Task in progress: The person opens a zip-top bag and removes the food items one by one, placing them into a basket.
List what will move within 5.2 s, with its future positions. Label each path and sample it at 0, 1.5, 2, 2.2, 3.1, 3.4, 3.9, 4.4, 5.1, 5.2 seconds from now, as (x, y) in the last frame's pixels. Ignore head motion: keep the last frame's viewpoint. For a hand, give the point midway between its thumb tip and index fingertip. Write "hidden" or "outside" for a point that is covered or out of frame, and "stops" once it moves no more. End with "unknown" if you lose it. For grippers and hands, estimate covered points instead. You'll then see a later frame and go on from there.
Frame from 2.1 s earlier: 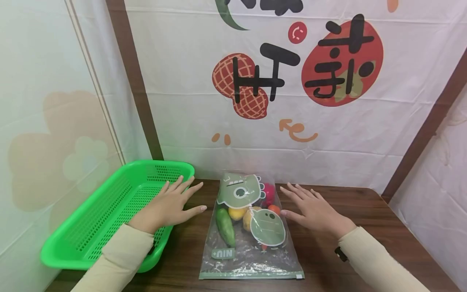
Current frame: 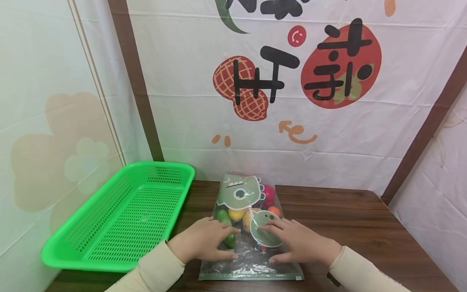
clear zip-top bag with green cartoon print: (250, 227) (249, 219) (249, 216) (249, 215) (248, 204) (249, 197) (250, 191) (248, 176) stops
orange carrot: (273, 213) (274, 212) (275, 212) (275, 211) (275, 208) (272, 205) (269, 199) (271, 184) stops
left hand: (229, 243) (221, 257) (216, 251) (218, 246) (217, 218) (215, 204) (216, 176) (217, 144) (215, 137) (215, 138)
right hand: (254, 243) (262, 259) (268, 252) (269, 252) (272, 227) (274, 212) (277, 186) (280, 154) (281, 147) (281, 149)

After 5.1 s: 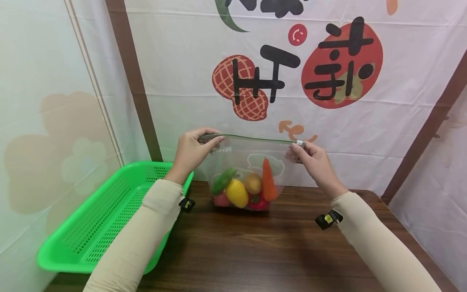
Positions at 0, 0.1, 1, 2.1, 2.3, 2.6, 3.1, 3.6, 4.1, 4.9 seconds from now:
clear zip-top bag with green cartoon print: (247, 174) (246, 175) (247, 180) (246, 184) stops
orange carrot: (268, 182) (268, 183) (270, 187) (270, 192) stops
left hand: (214, 137) (214, 139) (221, 144) (273, 151) (280, 152) (285, 154) (285, 155) (280, 153) (274, 156) (262, 154)
right hand: (281, 148) (281, 149) (280, 155) (277, 157) (278, 157) (278, 158) (278, 157) (279, 158) (279, 161) (283, 161)

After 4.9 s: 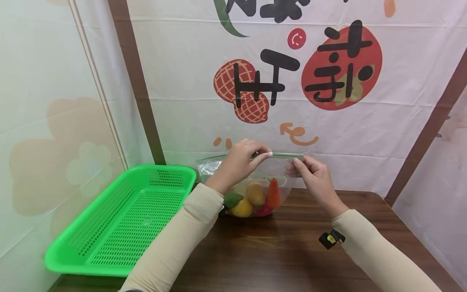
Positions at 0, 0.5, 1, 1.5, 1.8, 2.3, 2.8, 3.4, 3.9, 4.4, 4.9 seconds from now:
left hand: (262, 155) (252, 154) (251, 155) (252, 155) (253, 155) (252, 156) (247, 157) (236, 157) (225, 158) stops
right hand: (283, 162) (283, 162) (281, 163) (272, 157) (264, 159) (261, 160) (261, 160) (262, 161) (262, 161) (263, 161) (251, 161)

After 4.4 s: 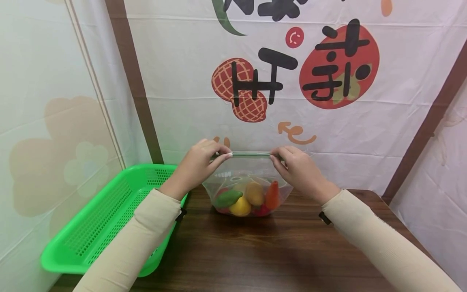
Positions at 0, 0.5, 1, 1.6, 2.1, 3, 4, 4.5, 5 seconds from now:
left hand: (222, 157) (222, 158) (222, 158) (215, 158) (206, 158) (198, 159) (218, 164) (226, 164) (226, 167)
right hand: (261, 159) (249, 159) (239, 160) (241, 160) (242, 161) (244, 161) (245, 163) stops

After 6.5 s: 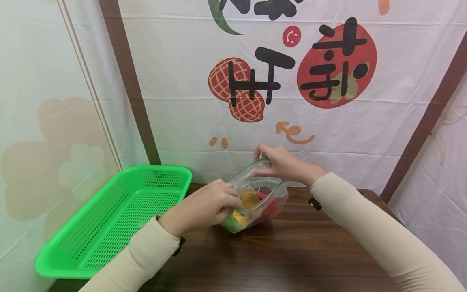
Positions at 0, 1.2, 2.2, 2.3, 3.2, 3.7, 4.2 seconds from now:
clear zip-top bag with green cartoon print: (252, 200) (252, 205) (253, 208) (253, 208) (253, 211) (250, 209) (247, 209)
orange carrot: (270, 210) (270, 211) (271, 207) (270, 207) (268, 206) (262, 197) (256, 189)
left hand: (227, 209) (237, 203) (256, 204) (256, 206) (252, 206) (250, 196) (248, 180)

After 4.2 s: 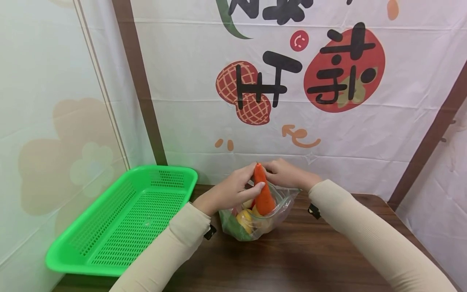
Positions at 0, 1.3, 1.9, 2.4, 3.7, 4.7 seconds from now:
orange carrot: (263, 191) (219, 177) (169, 192) (164, 212) (159, 244) (161, 241)
left hand: (255, 182) (223, 158) (174, 180) (171, 199) (164, 226) (197, 195)

